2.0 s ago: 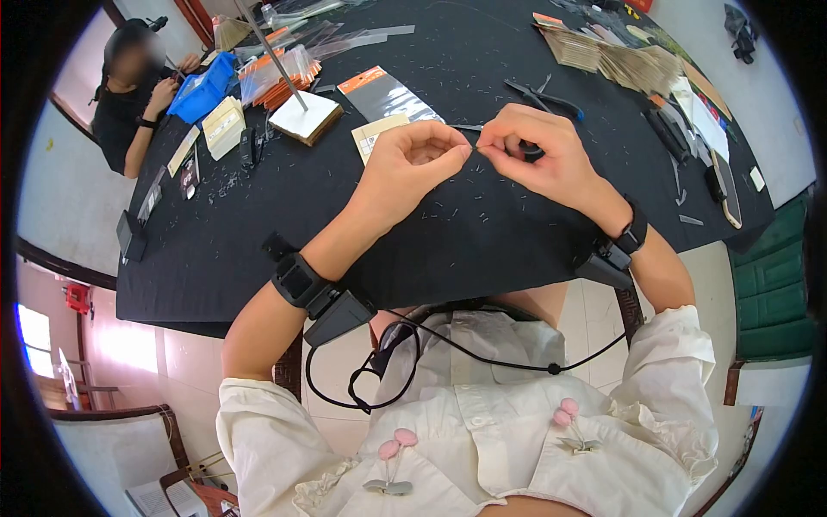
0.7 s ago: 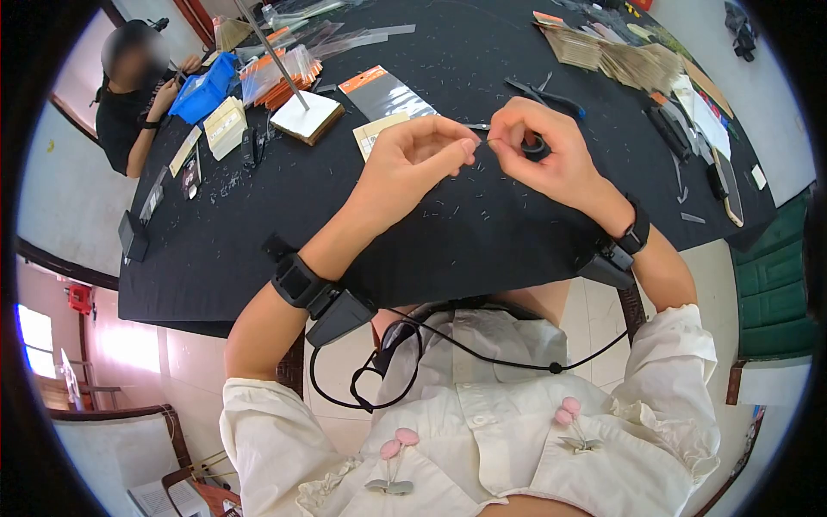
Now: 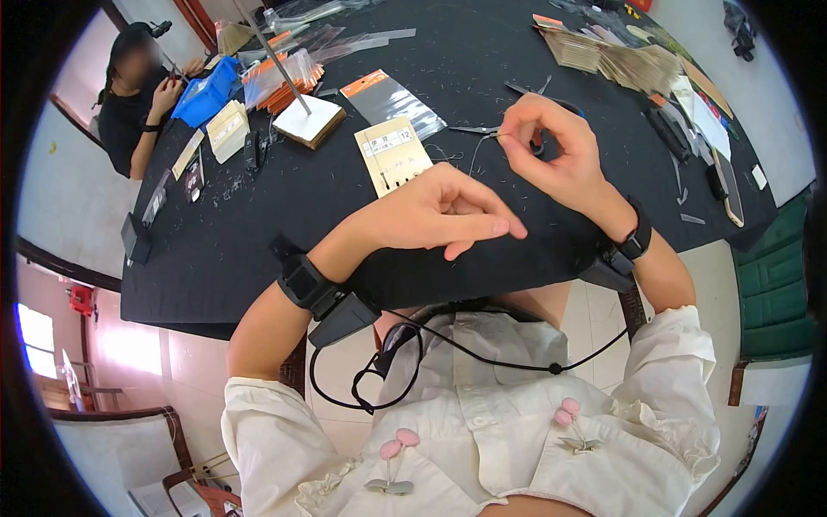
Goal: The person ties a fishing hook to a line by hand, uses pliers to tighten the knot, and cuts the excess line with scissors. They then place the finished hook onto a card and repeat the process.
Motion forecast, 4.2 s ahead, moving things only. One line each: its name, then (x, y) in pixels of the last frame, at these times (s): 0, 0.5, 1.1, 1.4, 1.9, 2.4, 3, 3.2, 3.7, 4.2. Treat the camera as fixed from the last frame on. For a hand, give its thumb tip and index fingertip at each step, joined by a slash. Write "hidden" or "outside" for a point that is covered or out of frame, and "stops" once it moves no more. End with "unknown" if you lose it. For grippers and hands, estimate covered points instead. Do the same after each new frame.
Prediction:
fishing hook with thin line: (496, 134) (498, 146) (500, 156) (516, 115) (502, 135) (554, 101) (537, 121) (541, 113) (534, 118) (575, 65)
left hand: (503, 225)/(512, 236) (491, 218)/(510, 125) (483, 171)/(494, 119) (483, 282)/(504, 267) (451, 140)/(487, 152) (537, 66)/(568, 108) (490, 125)/(520, 58) (502, 152)/(487, 174) (499, 104)/(520, 167) (512, 209)/(518, 251)
right hand: (503, 142)/(506, 133) (503, 152)/(504, 141) (513, 164)/(514, 153) (521, 126)/(524, 116) (510, 149)/(512, 136) (552, 92)/(559, 84) (541, 130)/(547, 118) (547, 124)/(551, 113) (535, 129)/(536, 118) (574, 76)/(574, 69)

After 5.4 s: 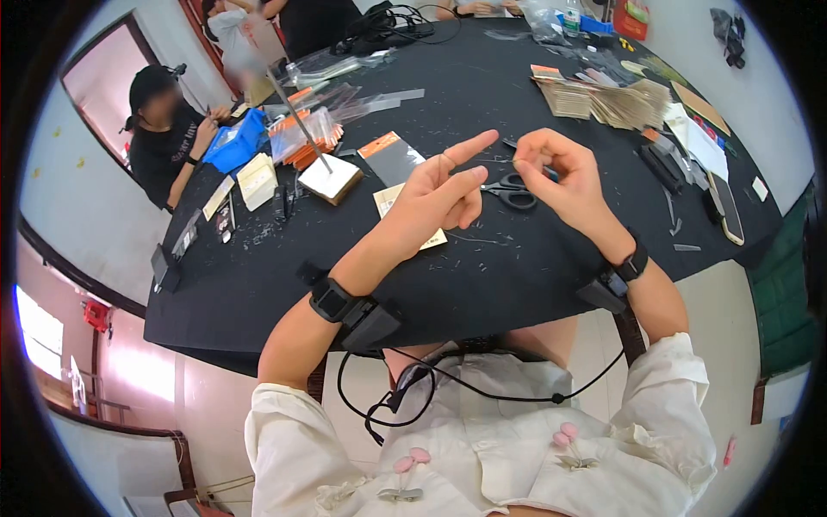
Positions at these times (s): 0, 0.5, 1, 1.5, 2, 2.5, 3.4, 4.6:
blue-handled pliers: (534, 158) (536, 157) (539, 156) (517, 141) (510, 157) (512, 158) (502, 177) (505, 172)
fishing hook with thin line: (512, 160) (501, 171) (462, 130) (449, 130) (454, 143) (456, 143) (448, 159) (453, 151)
left hand: (485, 173)/(499, 141) (486, 176)/(487, 174) (449, 137)/(449, 134) (434, 136)/(431, 136) (441, 146)/(437, 142) (442, 148)/(439, 143) (437, 134)/(410, 170) (425, 124)/(424, 163)
right hand: (517, 165)/(517, 157) (511, 175)/(508, 171) (538, 171)/(547, 161) (523, 148)/(518, 162) (521, 183)/(532, 173) (519, 180)/(532, 171) (514, 198)/(524, 186) (516, 195)/(526, 182)

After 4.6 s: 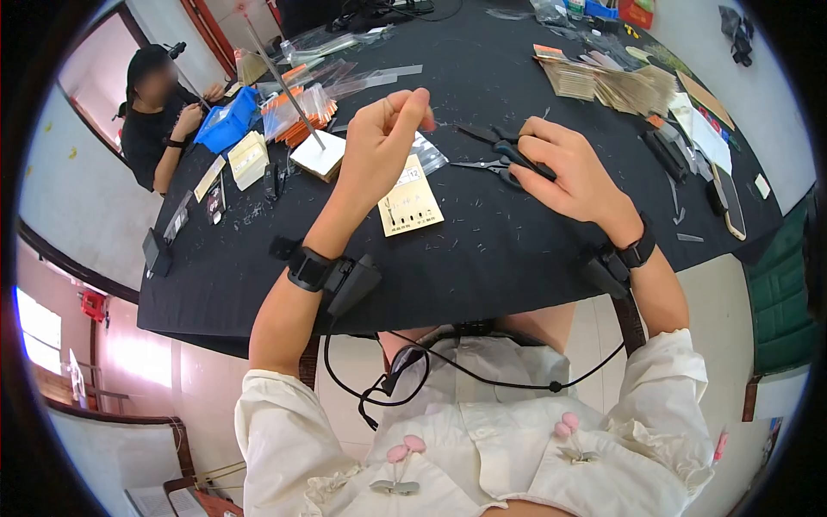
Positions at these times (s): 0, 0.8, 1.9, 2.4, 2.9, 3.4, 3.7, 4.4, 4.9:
blue-handled pliers: (508, 149) (533, 115) hidden (552, 141) stops
fishing hook with thin line: (452, 125) (487, 73) (427, 114) (424, 182) (426, 175) (449, 151) (460, 141) (461, 135) (452, 138)
left hand: (423, 96)/(421, 137) (349, 66)/(388, 91) (423, 42)/(462, 73) (405, 77)/(441, 102) (417, 108)/(432, 142) (425, 144)/(444, 140) (463, 191)/(481, 183) (459, 171)/(470, 171) (441, 145)/(442, 130)
right hand: (518, 173)/(530, 161) (532, 137)/(547, 136) (461, 127)/(440, 117) (433, 179)/(425, 179) (440, 181)/(430, 181) (461, 143)/(448, 143) (477, 123)/(460, 121) (483, 109)/(469, 104) (467, 134)/(457, 133)

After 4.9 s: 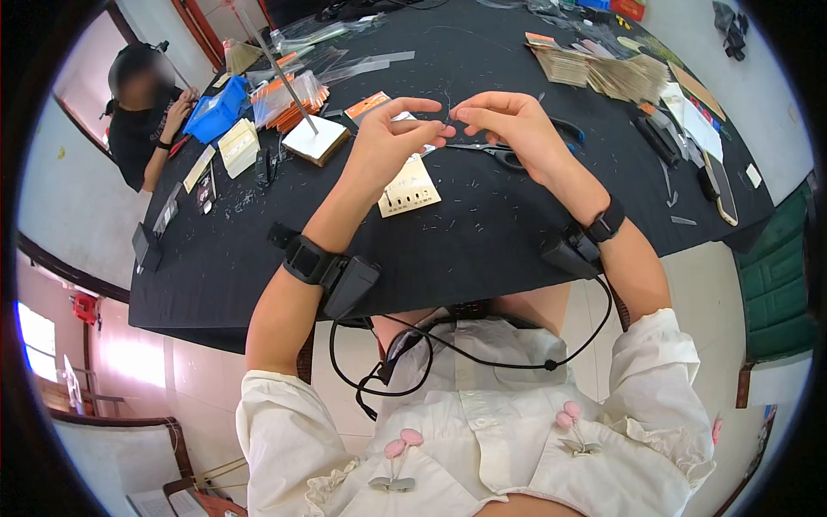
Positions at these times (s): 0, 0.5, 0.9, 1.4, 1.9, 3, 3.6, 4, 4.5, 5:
left hand: (439, 124)/(439, 111) (441, 122)/(438, 103) (440, 123)/(438, 103) (439, 118)/(445, 116) (445, 117)/(451, 115) (432, 117)/(432, 121) (441, 127)/(441, 131) (441, 126)/(439, 130) (405, 113)/(399, 109) (361, 154)/(352, 150)
right hand: (465, 113)/(455, 113) (467, 113)/(453, 114) (463, 116)/(453, 113) (467, 105)/(456, 102) (468, 104)/(457, 100) (471, 106)/(469, 98) (462, 126)/(455, 116) (462, 127)/(457, 117) (464, 122)/(461, 112) (465, 116)/(463, 111)

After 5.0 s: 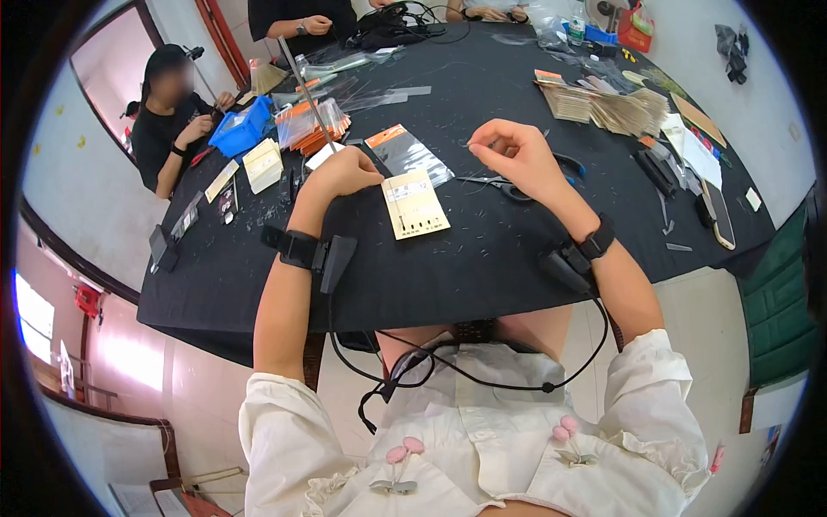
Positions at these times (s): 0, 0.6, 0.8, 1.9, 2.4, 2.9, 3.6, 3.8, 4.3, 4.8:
cream hook card: (415, 204) (439, 193) (443, 191) (456, 138) (473, 155) (476, 154) (472, 148) (472, 145) (469, 149) (449, 193)
fishing hook with thin line: (468, 145) (452, 172) (452, 167) (475, 130) (457, 164) (460, 163) (455, 158) (453, 154) (448, 156) (430, 208)
left hand: (380, 181)/(372, 177) (405, 155)/(399, 155) (413, 151)/(408, 151) (436, 166)/(436, 165) (450, 180)/(445, 177) (451, 181)/(448, 177) (448, 177)/(446, 176) (447, 172)/(444, 180) (437, 158)/(441, 151) (438, 161)/(445, 157)
right hand: (475, 151)/(474, 146) (462, 175)/(457, 174) (462, 173)/(458, 171) (486, 138)/(482, 133) (473, 169)/(471, 164) (475, 166)/(474, 162) (491, 142)/(494, 136) (501, 125)/(506, 118) (504, 122)/(504, 114) (477, 156)/(474, 146)

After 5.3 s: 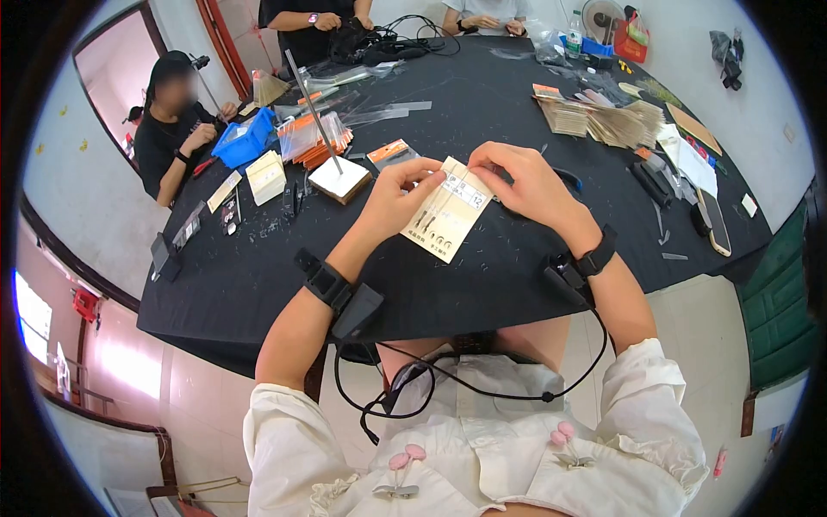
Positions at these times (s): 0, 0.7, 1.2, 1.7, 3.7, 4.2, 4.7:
cream hook card: (448, 209) (453, 212) (453, 210) (453, 207) (436, 242) stops
right hand: (482, 171)/(478, 164) (485, 160)/(483, 155) (474, 180)/(471, 174) (469, 185)/(463, 180) unknown

